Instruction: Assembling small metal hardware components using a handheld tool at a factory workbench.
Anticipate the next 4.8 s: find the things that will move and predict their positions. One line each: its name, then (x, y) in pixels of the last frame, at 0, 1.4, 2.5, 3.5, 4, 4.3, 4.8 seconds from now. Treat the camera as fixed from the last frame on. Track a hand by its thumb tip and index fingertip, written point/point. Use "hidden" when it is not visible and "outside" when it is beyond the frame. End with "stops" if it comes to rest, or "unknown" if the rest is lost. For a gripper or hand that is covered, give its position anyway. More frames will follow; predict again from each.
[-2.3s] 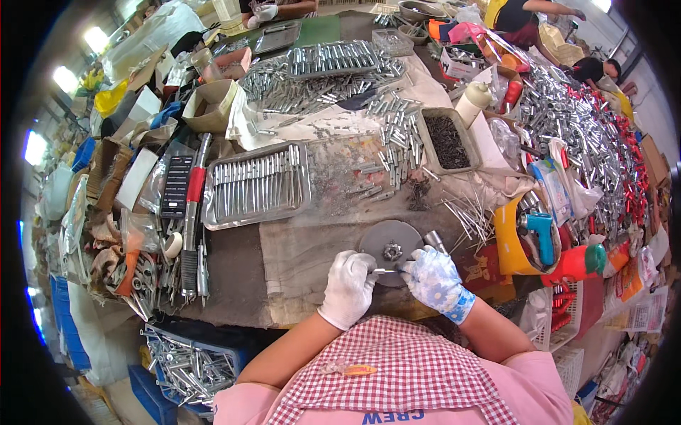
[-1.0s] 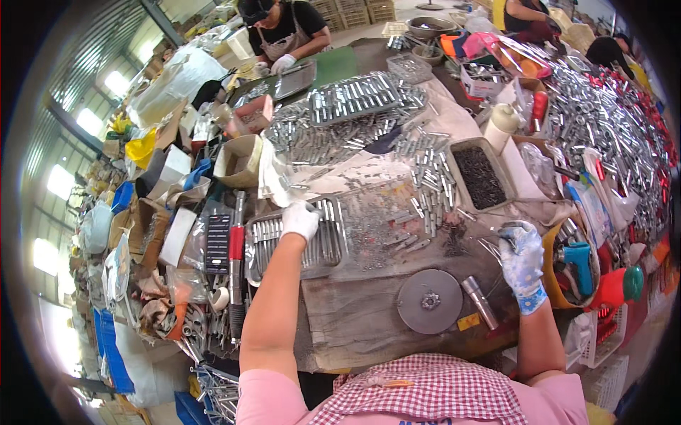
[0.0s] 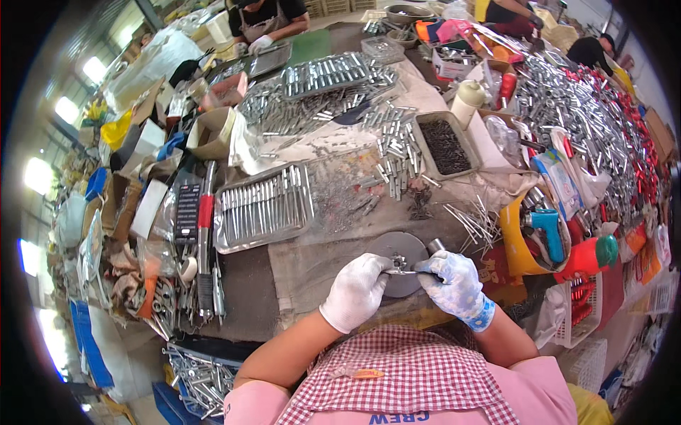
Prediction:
thick steel cylinder tool: (437, 249) (437, 249) (437, 249) (411, 288) (436, 252) stops
short silver metal sleeve: (390, 272) (389, 280) (388, 284) (388, 279) (370, 278) (298, 221) (273, 182)
thin metal rod: (412, 273) (414, 270) (395, 281) (400, 276) (396, 281) (322, 257) (275, 214)
left hand: (382, 277)/(389, 266) (385, 284)/(385, 276) (386, 286)/(390, 279) (386, 283)/(386, 278) (379, 280)/(379, 276) (299, 233)/(299, 220) (282, 185)/(274, 186)
right hand: (422, 274)/(419, 269) (416, 222)/(415, 216) (399, 285)/(401, 277) (433, 305)/(425, 273) (409, 289)/(405, 280) (450, 255)/(445, 247) (474, 247)/(470, 241)

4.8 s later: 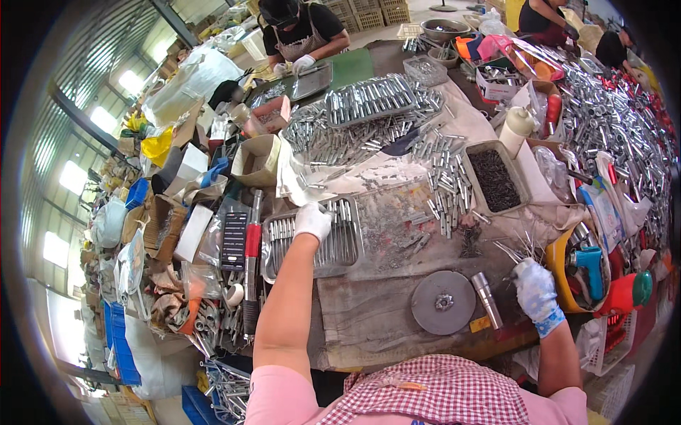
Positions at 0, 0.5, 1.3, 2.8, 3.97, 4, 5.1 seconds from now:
thick steel cylinder tool: (487, 301) (487, 301) (487, 301) (487, 301) (487, 301) (487, 301) (466, 329)
short silver metal sleeve: hidden hidden (431, 260) (431, 312) (433, 321) (434, 322) (438, 316)
thin metal rod: hidden (517, 277) (484, 297) (459, 304) (439, 320) (440, 321) (451, 313)
left hand: (333, 214)/(324, 215) (335, 204)/(327, 207) (419, 265)/(426, 255) (426, 320)/(427, 311) (431, 328)/(434, 318) (432, 327)/(434, 317) (434, 321)/(434, 317)
right hand: (520, 282)/(516, 276) (509, 285)/(514, 272) (485, 301)/(484, 292) (480, 247)/(484, 244) (444, 325)/(442, 319) (444, 324)/(443, 319) (464, 345)/(472, 306)

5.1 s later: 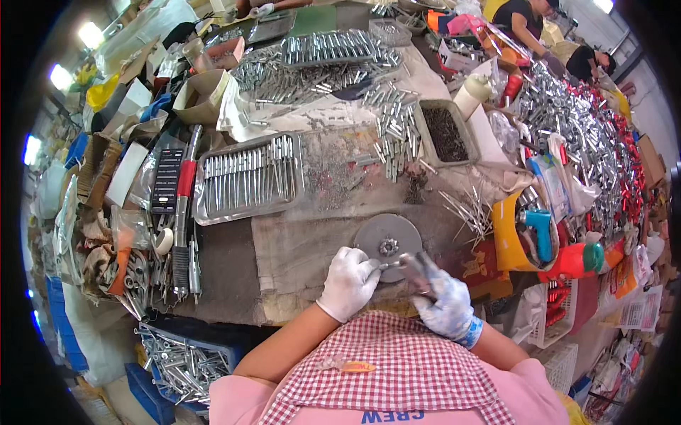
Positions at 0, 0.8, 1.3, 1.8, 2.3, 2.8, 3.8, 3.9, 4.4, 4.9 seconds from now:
thick steel cylinder tool: (417, 275) (430, 267) (430, 267) (430, 267) (442, 225) (460, 219) stops
short silver metal sleeve: (381, 267) (355, 259) (251, 176) (265, 157) hidden hidden hidden hidden hidden hidden
thin metal rod: (395, 263) (381, 275) (273, 212) (268, 189) hidden hidden hidden hidden hidden hidden
thin metal rod: hidden hidden hidden hidden (449, 227) (426, 246) (393, 268) (397, 261) (403, 260) (391, 266)
left hand: (377, 272)/(377, 267) (368, 268)/(367, 261) (257, 187)/(259, 183) (272, 164)/(262, 159) (360, 189)/(356, 171) (330, 180)/(328, 178) (373, 276)/(377, 266) (371, 273)/(373, 265) (372, 271)/(371, 265) (376, 275)/(377, 267)
right hand: (412, 297)/(421, 253) (386, 288)/(380, 277) (438, 198)/(438, 190) (450, 197)/(453, 189) (440, 227)/(444, 220) (425, 249)/(424, 241) (398, 276)/(393, 263) (399, 267)/(394, 248) (425, 197)/(427, 194) (394, 273)/(384, 264)

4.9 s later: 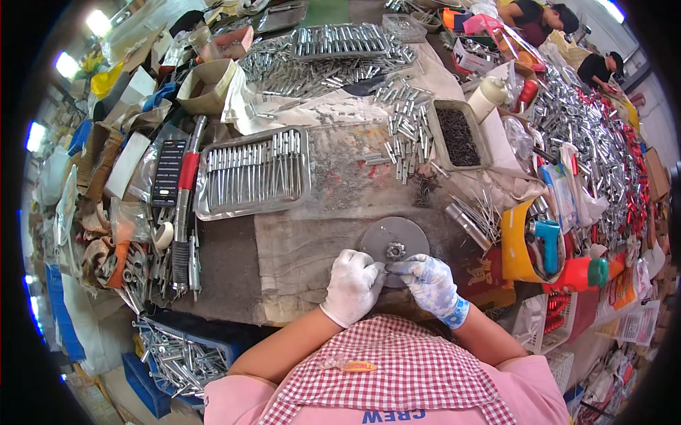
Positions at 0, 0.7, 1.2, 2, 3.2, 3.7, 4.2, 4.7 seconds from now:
short silver metal sleeve: (380, 267) (381, 272) (383, 268) (382, 270) (261, 151) hidden hidden hidden
thin metal rod: (397, 268) (388, 271) (392, 269) (407, 267) (264, 183) hidden hidden hidden
short silver metal sleeve: hidden hidden hidden hidden hidden hidden (375, 161) (389, 254)
thin metal rod: hidden hidden hidden hidden hidden hidden (485, 203) (420, 264)
left hand: (380, 276)/(382, 268) (378, 279)/(381, 271) (379, 273)/(381, 267) (377, 272)/(378, 268) (267, 156)/(260, 149) (296, 136)/(293, 128) (361, 160)/(360, 154) (373, 261)/(390, 249)
right hand: (399, 275)/(390, 267) (390, 276)/(391, 271) (391, 284)/(390, 267) (426, 260)/(429, 240) (423, 275)/(429, 264) (475, 201)/(480, 201) (482, 202)/(486, 197) (418, 269)/(418, 261)

